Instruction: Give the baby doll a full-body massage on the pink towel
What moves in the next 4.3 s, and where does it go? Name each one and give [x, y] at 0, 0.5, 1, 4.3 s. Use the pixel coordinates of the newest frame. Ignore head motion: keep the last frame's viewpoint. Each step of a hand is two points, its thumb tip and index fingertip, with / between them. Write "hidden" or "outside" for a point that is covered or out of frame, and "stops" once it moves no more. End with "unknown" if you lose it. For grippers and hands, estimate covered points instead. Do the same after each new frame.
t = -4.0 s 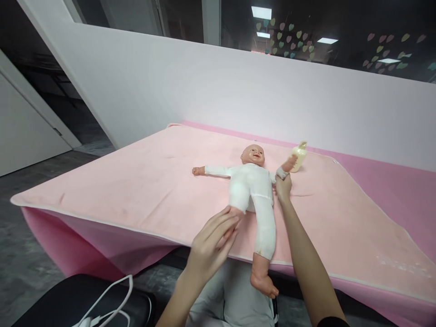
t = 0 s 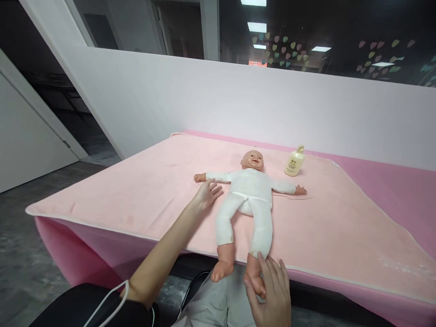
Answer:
left hand: [216, 179]/[217, 180] [228, 169]/[217, 165] [242, 176]/[244, 165] [234, 172]/[235, 168]
right hand: [249, 280]/[259, 257] [273, 262]/[287, 250] [265, 203]/[267, 200] [275, 231]/[287, 230]

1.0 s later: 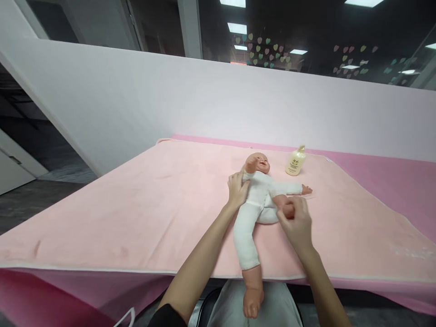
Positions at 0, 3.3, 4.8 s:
left hand: [249, 181]/[249, 170] [241, 178]/[239, 174] [207, 175]/[184, 165]
right hand: [283, 210]/[286, 207] [306, 242]/[319, 239] [368, 259]/[361, 255]

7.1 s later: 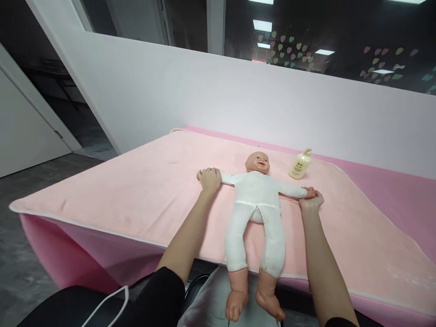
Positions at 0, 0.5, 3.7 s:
left hand: [217, 171]/[218, 175] [205, 168]/[204, 175] [203, 165]/[203, 164]

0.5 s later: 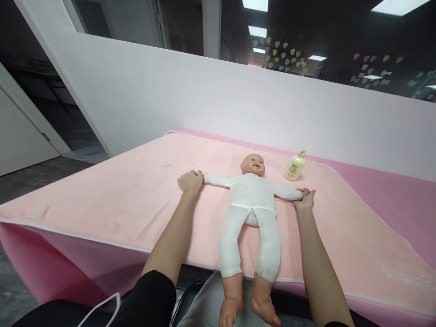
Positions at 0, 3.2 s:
left hand: [200, 171]/[199, 178] [198, 168]/[198, 167]

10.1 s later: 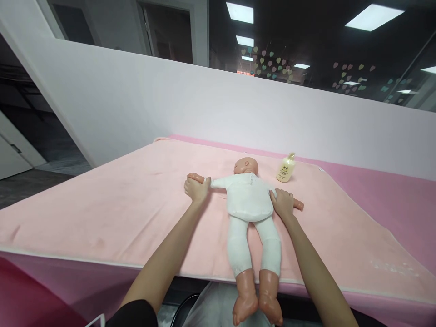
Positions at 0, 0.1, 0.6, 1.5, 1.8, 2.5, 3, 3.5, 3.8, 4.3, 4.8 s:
left hand: [208, 179]/[193, 176] [209, 180]/[192, 176] [213, 180]/[210, 170] [248, 204]/[252, 204] [244, 194]/[247, 193] [248, 201]/[248, 203] [240, 184]/[239, 173] [245, 191]/[245, 192] [244, 190]/[245, 191] [244, 191]/[245, 193] [244, 184]/[247, 182]
right hand: [271, 192]/[275, 196] [271, 192]/[275, 196] [271, 192]/[275, 196] [257, 215]/[254, 208] [255, 210]/[255, 210] [257, 196]/[256, 192] [254, 197]/[253, 198] [258, 193]/[254, 194] [262, 173]/[263, 161] [256, 190]/[255, 189] [255, 190]/[254, 190]

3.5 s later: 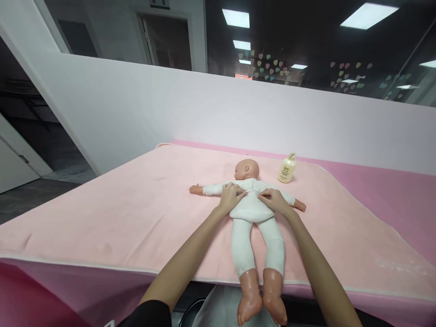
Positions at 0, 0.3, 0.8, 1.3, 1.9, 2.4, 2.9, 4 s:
left hand: [248, 193]/[248, 195] [247, 193]/[248, 194] [246, 193]/[248, 195] [246, 187]/[249, 184] [244, 186]/[246, 186] [245, 187]/[246, 186] [241, 188]/[244, 185] [241, 196]/[246, 197]
right hand: [260, 195]/[257, 196] [263, 175]/[264, 163] [258, 192]/[257, 191] [258, 191]/[257, 192] [282, 174]/[279, 172] [256, 186]/[256, 185] [259, 187]/[257, 184] [272, 196]/[268, 200]

